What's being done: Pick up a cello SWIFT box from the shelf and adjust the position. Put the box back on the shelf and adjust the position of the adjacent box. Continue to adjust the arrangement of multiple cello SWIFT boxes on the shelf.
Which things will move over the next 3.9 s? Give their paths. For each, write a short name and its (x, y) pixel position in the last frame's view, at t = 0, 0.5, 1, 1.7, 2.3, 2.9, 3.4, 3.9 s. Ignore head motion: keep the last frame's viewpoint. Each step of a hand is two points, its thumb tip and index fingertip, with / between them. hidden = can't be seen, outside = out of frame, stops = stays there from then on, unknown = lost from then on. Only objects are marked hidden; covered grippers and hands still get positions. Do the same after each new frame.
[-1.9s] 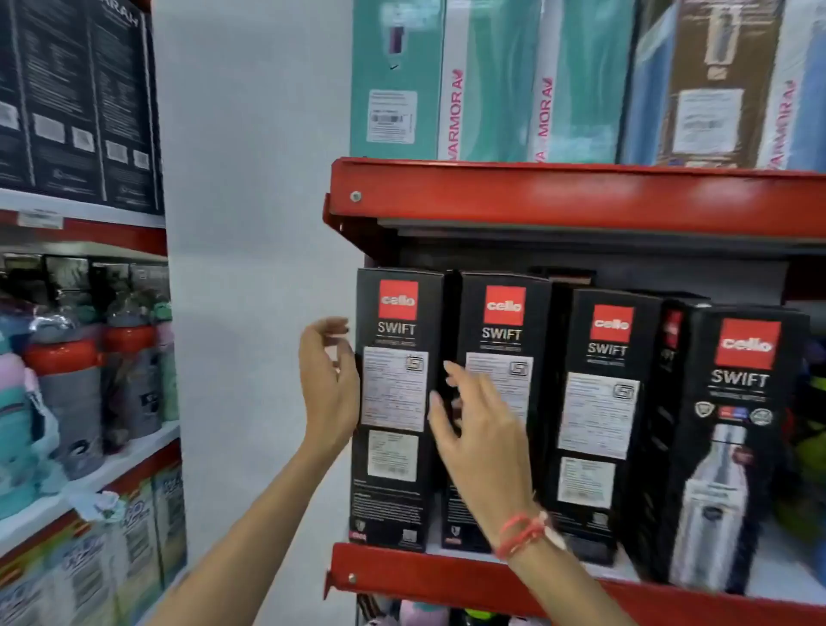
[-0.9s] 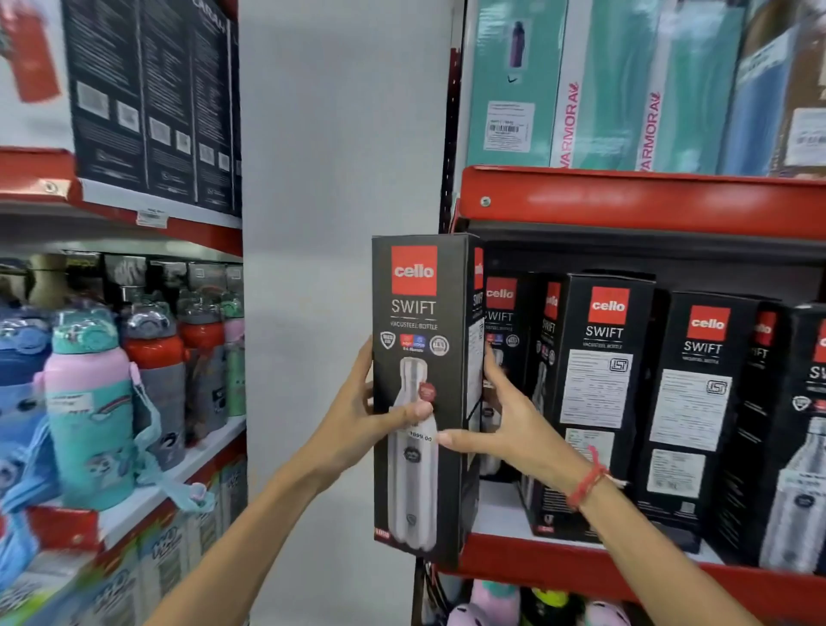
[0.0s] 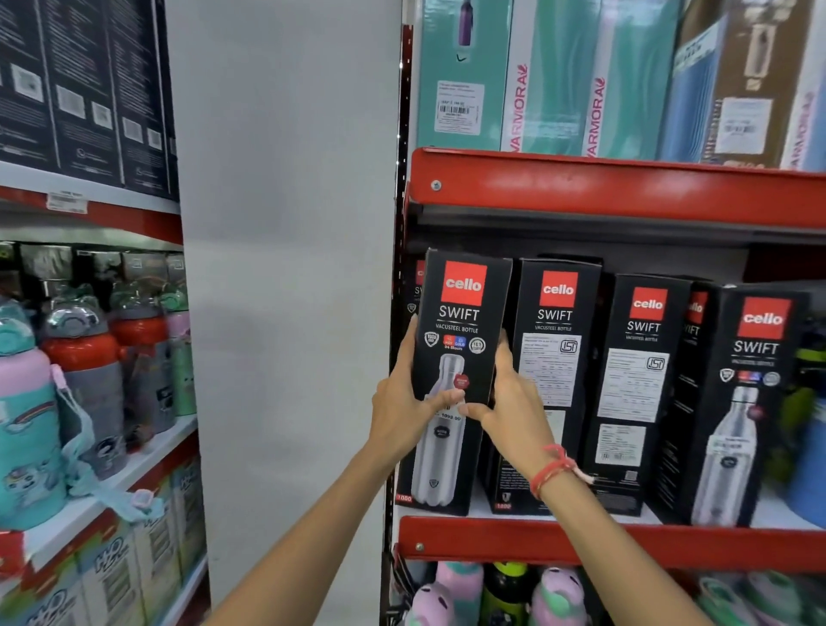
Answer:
black cello SWIFT bottle box: (546, 385) (546, 385) (589, 370) (628, 394) (559, 389) (552, 387) stops
black cello SWIFT bottle box: (632, 394) (632, 394) (632, 394) (632, 394) (632, 394) (632, 394) (629, 390) (696, 404)
left hand: (469, 386)/(416, 317) (466, 386)/(411, 330) (503, 371)/(457, 328) (633, 451)/(572, 338) (562, 425)/(509, 347) (552, 416)/(500, 360) (557, 411)/(536, 367) (708, 447)/(625, 369)
right hand: (461, 403)/(501, 321) (499, 375)/(576, 329) (542, 368)/(639, 296) (683, 415)/(708, 289) (588, 399)/(621, 313) (576, 393)/(607, 327) (594, 407)/(675, 335) (760, 436)/(815, 311)

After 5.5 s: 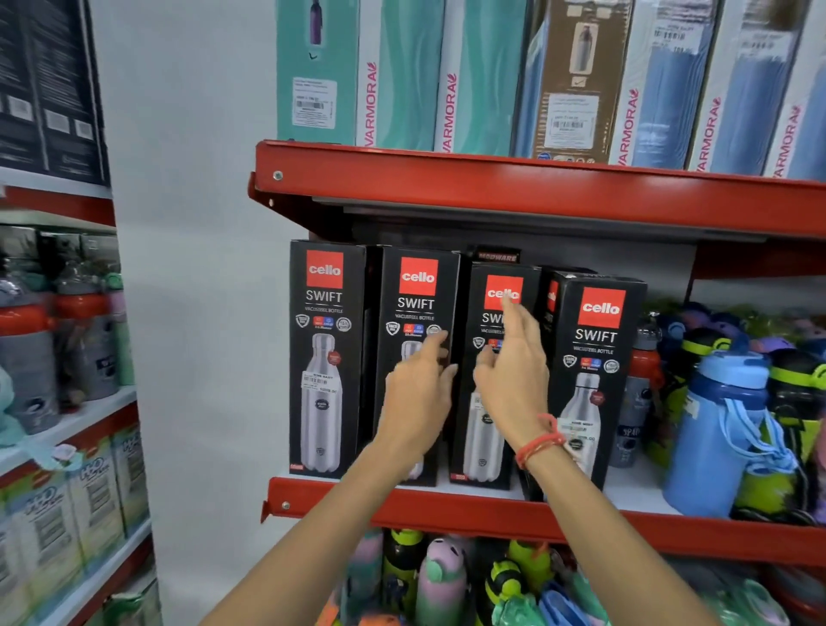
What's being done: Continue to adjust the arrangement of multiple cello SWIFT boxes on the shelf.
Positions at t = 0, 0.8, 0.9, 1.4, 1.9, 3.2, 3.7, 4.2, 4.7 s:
black cello SWIFT bottle box: (492, 374) (494, 375) (494, 375) (494, 375) (494, 375) (499, 376) (507, 381) stops
left hand: (449, 365)/(445, 330) (246, 393)/(273, 365) (238, 399)/(272, 370) (280, 410)/(292, 387) (373, 421)/(373, 403) (479, 430)/(462, 416) (488, 449)/(471, 435) (591, 462)/(547, 432) (584, 458)/(559, 438)
right hand: (490, 344)/(498, 296) (309, 404)/(349, 368) (310, 410)/(350, 374) (377, 409)/(390, 382) (433, 422)/(445, 402) (524, 430)/(525, 410) (541, 450)/(533, 423) (614, 450)/(613, 425) (622, 445)/(631, 416)

